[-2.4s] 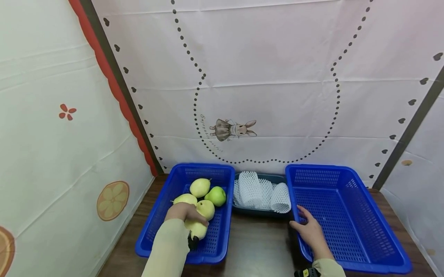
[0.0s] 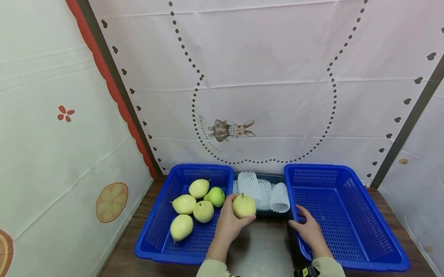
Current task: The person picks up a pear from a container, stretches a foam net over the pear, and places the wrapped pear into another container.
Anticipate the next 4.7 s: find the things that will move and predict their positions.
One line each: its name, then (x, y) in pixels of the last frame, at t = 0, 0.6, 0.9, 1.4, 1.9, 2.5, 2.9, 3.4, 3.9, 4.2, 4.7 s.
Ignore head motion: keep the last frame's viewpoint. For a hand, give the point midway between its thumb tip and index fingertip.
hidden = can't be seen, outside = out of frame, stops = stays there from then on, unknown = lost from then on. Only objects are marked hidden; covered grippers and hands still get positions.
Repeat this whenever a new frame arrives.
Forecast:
yellow pear: (244, 207) (254, 209) (258, 211) (261, 214) (261, 221) (260, 228) (262, 230) (262, 231) (262, 232) stops
left hand: (237, 203) (247, 205) (250, 207) (252, 210) (253, 217) (252, 225) (253, 227) (254, 229) (254, 230) (254, 225) (227, 205)

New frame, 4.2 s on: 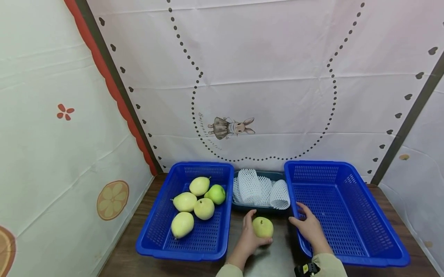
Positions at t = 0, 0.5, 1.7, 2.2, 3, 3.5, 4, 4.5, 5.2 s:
white foam net sleeve: (280, 195) (280, 195) (279, 193) (281, 182) (255, 217) (258, 214) (249, 213) (228, 203) (223, 195)
left hand: (254, 222) (228, 203) (223, 210) (223, 209) (240, 216) (239, 216) (234, 211) (220, 203) (214, 196)
right hand: (284, 209) (284, 209) (274, 190) (280, 178) (255, 205) (264, 200) (246, 197) (250, 211) (253, 224)

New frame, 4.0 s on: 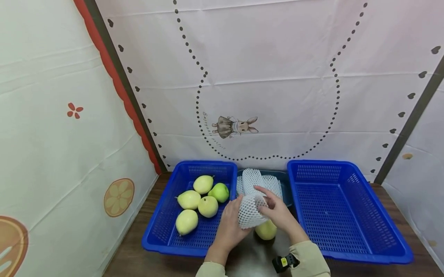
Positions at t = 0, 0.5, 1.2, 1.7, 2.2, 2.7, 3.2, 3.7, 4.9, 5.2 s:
yellow pear: (266, 229) (264, 227) (267, 225) (260, 221) (257, 215) (258, 211) (255, 205) (253, 204) (249, 200) (253, 203)
white foam net sleeve: (253, 211) (232, 200) (227, 192) (227, 195) (233, 194) (248, 200) (254, 199) (252, 199) (249, 196) (253, 198)
left hand: (238, 209) (224, 200) (219, 193) (216, 193) (227, 195) (244, 203) (244, 201) (243, 202) (236, 201) (239, 202)
right hand: (249, 195) (253, 209) (256, 222) (250, 216) (250, 209) (256, 200) (254, 197) (253, 199) (256, 198) (253, 193)

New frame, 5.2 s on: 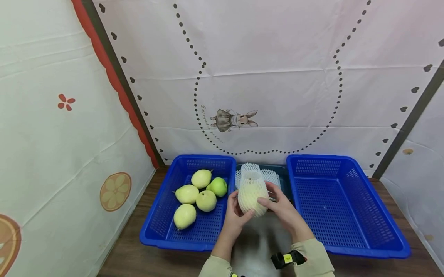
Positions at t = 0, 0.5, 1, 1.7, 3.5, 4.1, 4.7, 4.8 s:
yellow pear: (253, 199) (261, 196) (298, 162) (306, 177) stops
yellow pear: (185, 216) (185, 216) (185, 216) (185, 216) (185, 216) (188, 219) (192, 225) (197, 222)
white foam net sleeve: (253, 194) (262, 191) (300, 160) (306, 174) (306, 179) stops
left hand: (238, 198) (240, 196) (224, 205) (226, 210) (192, 188) (180, 217) (188, 221) (192, 219)
right hand: (253, 189) (254, 188) (291, 160) (299, 175) (286, 196) stops

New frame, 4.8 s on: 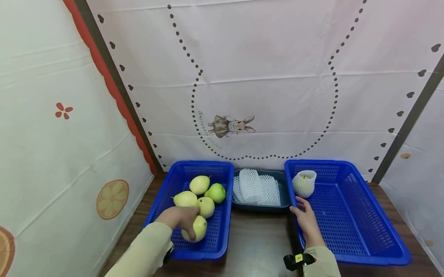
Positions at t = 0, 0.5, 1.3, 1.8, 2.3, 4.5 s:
yellow pear: (194, 229) (214, 208) (244, 209) (260, 218) (262, 224) (262, 226)
left hand: (189, 226) (206, 204) (236, 204) (251, 214) (253, 221) (221, 212)
right hand: (285, 201) (284, 201) (285, 201) (284, 201) (284, 200) (252, 168)

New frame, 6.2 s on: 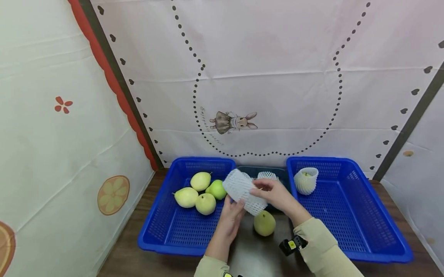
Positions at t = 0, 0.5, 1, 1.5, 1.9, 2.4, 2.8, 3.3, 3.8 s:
yellow pear: (264, 223) (264, 223) (263, 223) (264, 222) (263, 221) (253, 211) (256, 208) (248, 210) (249, 204)
white foam net sleeve: (245, 192) (226, 194) (218, 198) (219, 198) (219, 198) (219, 198) (220, 196) (222, 193) (235, 190)
left hand: (230, 191) (215, 190) (203, 192) (206, 191) (206, 191) (207, 190) (209, 190) (217, 190) (236, 197)
right hand: (243, 185) (252, 184) (251, 207) (254, 220) (252, 218) (247, 208) (250, 203) (241, 203) (246, 198)

